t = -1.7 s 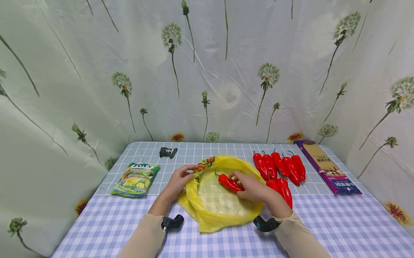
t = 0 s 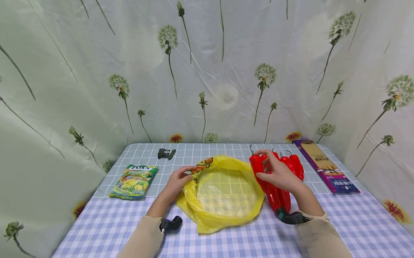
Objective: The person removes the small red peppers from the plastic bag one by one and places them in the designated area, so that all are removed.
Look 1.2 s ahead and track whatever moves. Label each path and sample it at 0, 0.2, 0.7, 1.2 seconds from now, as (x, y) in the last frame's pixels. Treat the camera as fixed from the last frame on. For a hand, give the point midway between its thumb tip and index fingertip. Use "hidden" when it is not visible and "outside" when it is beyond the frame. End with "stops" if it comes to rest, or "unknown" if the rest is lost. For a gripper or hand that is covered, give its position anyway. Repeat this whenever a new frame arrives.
small red pepper: (258, 168) (265, 168) (279, 171) (292, 182)
right hand: (256, 166) (262, 164) (274, 166) (285, 173)

